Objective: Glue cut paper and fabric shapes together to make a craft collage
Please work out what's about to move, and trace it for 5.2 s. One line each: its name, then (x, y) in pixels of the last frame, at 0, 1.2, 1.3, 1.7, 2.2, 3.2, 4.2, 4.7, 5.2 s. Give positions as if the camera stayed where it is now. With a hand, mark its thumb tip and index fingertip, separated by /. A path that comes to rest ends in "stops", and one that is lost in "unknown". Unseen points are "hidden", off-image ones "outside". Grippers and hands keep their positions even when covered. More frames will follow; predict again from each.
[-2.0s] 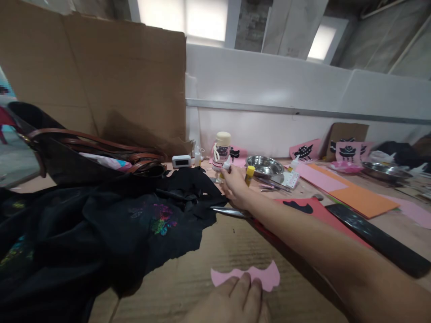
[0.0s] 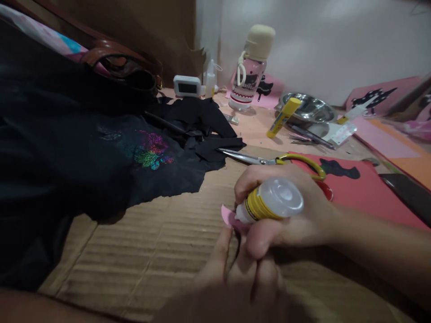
translucent glue bottle with yellow label: (268, 203) (275, 195) (268, 179) (277, 180) (258, 184) (272, 183) (268, 191) (284, 191) (302, 190)
right hand: (227, 247)/(252, 213) (260, 162)/(254, 200) (265, 146)/(257, 185) (254, 168)/(250, 191) (236, 175)/(242, 194) (235, 199)/(260, 178) (233, 231)/(238, 209) unknown

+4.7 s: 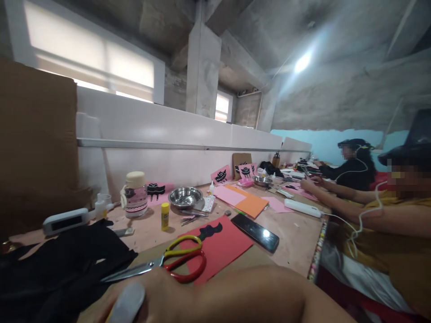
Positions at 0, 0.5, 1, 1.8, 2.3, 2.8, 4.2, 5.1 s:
translucent glue bottle with yellow label: (127, 297) (134, 289) (108, 305) (118, 296) (111, 313) (108, 318) (114, 305) (114, 305)

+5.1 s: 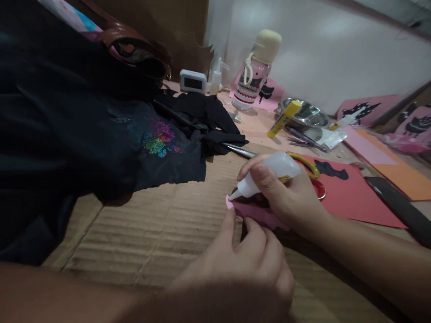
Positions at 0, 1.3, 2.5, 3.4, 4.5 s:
left hand: (280, 269)/(269, 246) (284, 276)/(271, 247) (287, 279)/(271, 246) (283, 269)/(270, 245) (301, 293)/(270, 246)
right hand: (243, 166)/(244, 182) (245, 182)/(245, 188) (245, 159)/(242, 176) (267, 165)/(253, 174) (246, 154)/(244, 177)

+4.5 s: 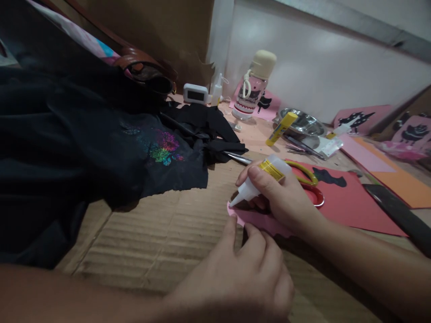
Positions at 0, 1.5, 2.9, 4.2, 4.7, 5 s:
left hand: (301, 300)/(271, 253) (290, 292)/(273, 253) (291, 294)/(272, 256) (296, 301)/(271, 256) (297, 304)/(270, 255) (301, 306)/(270, 254)
right hand: (245, 164)/(244, 185) (243, 186)/(254, 171) (244, 160)/(243, 183) (240, 181)/(243, 189) (240, 185)/(242, 192) (239, 185)/(244, 194)

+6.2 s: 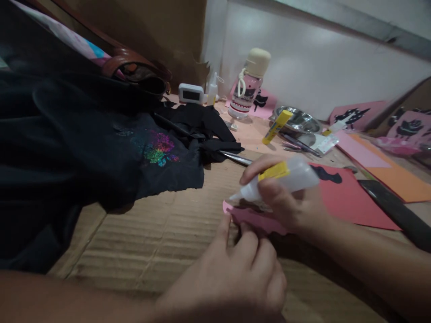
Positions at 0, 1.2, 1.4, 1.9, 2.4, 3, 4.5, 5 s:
translucent glue bottle with yellow label: (276, 179) (261, 178) (261, 179) (262, 180) (263, 182) (265, 184) (278, 183) (274, 184)
right hand: (249, 182)/(246, 186) (240, 174)/(241, 188) (240, 172)/(241, 188) (241, 178)/(246, 193) (238, 182)/(242, 198) (237, 183)/(243, 193) (282, 179)/(247, 179) (252, 190)/(247, 179)

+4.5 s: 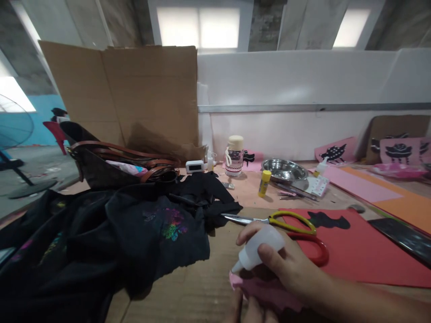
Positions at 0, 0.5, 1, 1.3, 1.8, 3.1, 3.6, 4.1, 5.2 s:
translucent glue bottle with yellow label: (260, 248) (259, 248) (263, 253) (261, 250) (252, 253) (253, 252) (260, 259) (260, 258) (254, 256)
right hand: (253, 248)/(241, 245) (239, 259)/(241, 244) (242, 261)/(251, 253) (238, 257)/(245, 258) (230, 259)/(239, 263) (230, 262)/(241, 267) (232, 277)/(244, 272) (234, 268)/(243, 269) (229, 263)/(240, 267)

